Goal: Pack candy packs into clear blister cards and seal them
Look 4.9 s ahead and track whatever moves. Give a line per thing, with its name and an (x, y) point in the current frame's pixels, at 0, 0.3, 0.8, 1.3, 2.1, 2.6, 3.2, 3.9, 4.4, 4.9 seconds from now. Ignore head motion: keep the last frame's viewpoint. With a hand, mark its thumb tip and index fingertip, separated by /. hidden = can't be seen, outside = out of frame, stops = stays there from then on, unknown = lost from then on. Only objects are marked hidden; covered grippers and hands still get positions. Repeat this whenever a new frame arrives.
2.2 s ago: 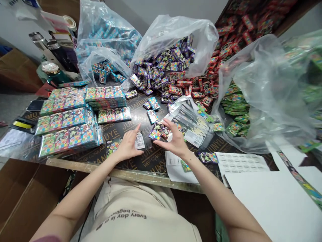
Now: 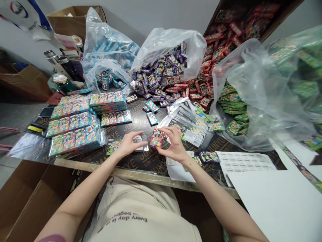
clear blister card with green printed header: (126, 145) (128, 144) (137, 144) (134, 147) (131, 150) (130, 149) (138, 146) (146, 155) stops
green candy pack: (217, 126) (217, 126) (217, 126) (218, 127) (200, 133) (154, 154) (153, 144) hidden hidden hidden
left hand: (148, 146)/(145, 134) (139, 154)/(142, 129) (148, 150)/(147, 125) (145, 153)/(150, 135) (167, 151)/(161, 138) (151, 141)/(152, 147) (146, 155)/(147, 129) (141, 133)/(145, 135) (142, 135)/(141, 129) (147, 140)/(145, 137)
right hand: (157, 146)/(157, 130) (152, 152)/(154, 134) (159, 144)/(158, 133) (215, 126)/(223, 128) (198, 138)/(205, 129) (157, 165)/(157, 139) (154, 153)/(158, 129) (162, 134)/(162, 128) (159, 135)/(158, 130) (158, 140)/(157, 139)

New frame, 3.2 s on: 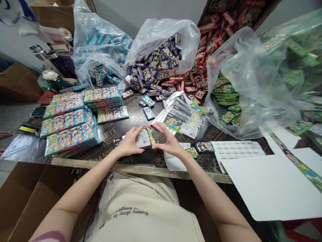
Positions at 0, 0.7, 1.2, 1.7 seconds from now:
clear blister card with green printed header: (136, 140) (144, 148) stops
left hand: (144, 149)/(144, 123) (138, 127)/(142, 129) (139, 128)/(138, 123) (144, 133)/(142, 131)
right hand: (152, 146)/(155, 122) (159, 126)/(159, 121) (156, 128)/(155, 123) (156, 133)/(154, 132)

